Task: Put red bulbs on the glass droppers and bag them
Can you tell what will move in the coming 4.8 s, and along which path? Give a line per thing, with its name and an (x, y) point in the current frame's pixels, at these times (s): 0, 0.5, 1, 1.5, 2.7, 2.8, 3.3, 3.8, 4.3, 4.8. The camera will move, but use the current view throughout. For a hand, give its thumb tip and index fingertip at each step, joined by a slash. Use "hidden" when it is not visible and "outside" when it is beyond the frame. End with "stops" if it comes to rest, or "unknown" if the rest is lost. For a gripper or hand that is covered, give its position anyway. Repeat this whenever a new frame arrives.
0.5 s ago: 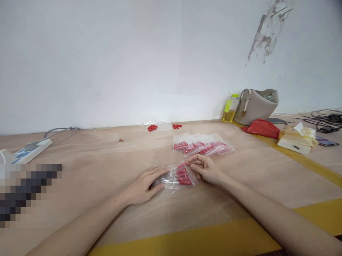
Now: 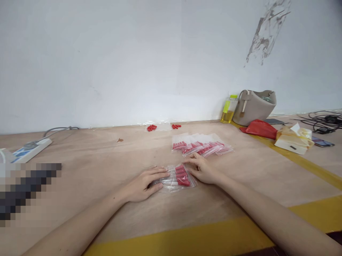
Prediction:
clear zip bag of red-bulb droppers: (174, 177) (172, 177) (169, 165) (164, 157) (166, 157) (165, 158) (163, 157) (164, 158) (164, 160) (157, 157)
left hand: (161, 185)/(171, 175) (154, 168)/(159, 162) (165, 181)/(167, 178) (158, 171)/(162, 168) (156, 167)/(154, 171) (157, 167)/(155, 171) (156, 168)/(154, 171) (155, 168)/(156, 170) (156, 172)/(155, 159) (168, 174)/(167, 162)
right hand: (188, 168)/(182, 162) (187, 173)/(186, 170) (181, 175)/(182, 175) (169, 165)/(171, 163) (178, 163)/(177, 166) (173, 166)/(172, 167) (160, 166)/(162, 170) (173, 164)/(175, 166) (184, 159)/(189, 158) (177, 149)/(177, 150)

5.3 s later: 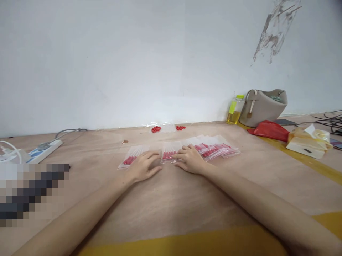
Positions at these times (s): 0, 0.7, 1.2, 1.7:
right hand: (176, 162)/(174, 158) (183, 157)/(181, 159) (184, 157)/(184, 159) (165, 160)/(167, 162)

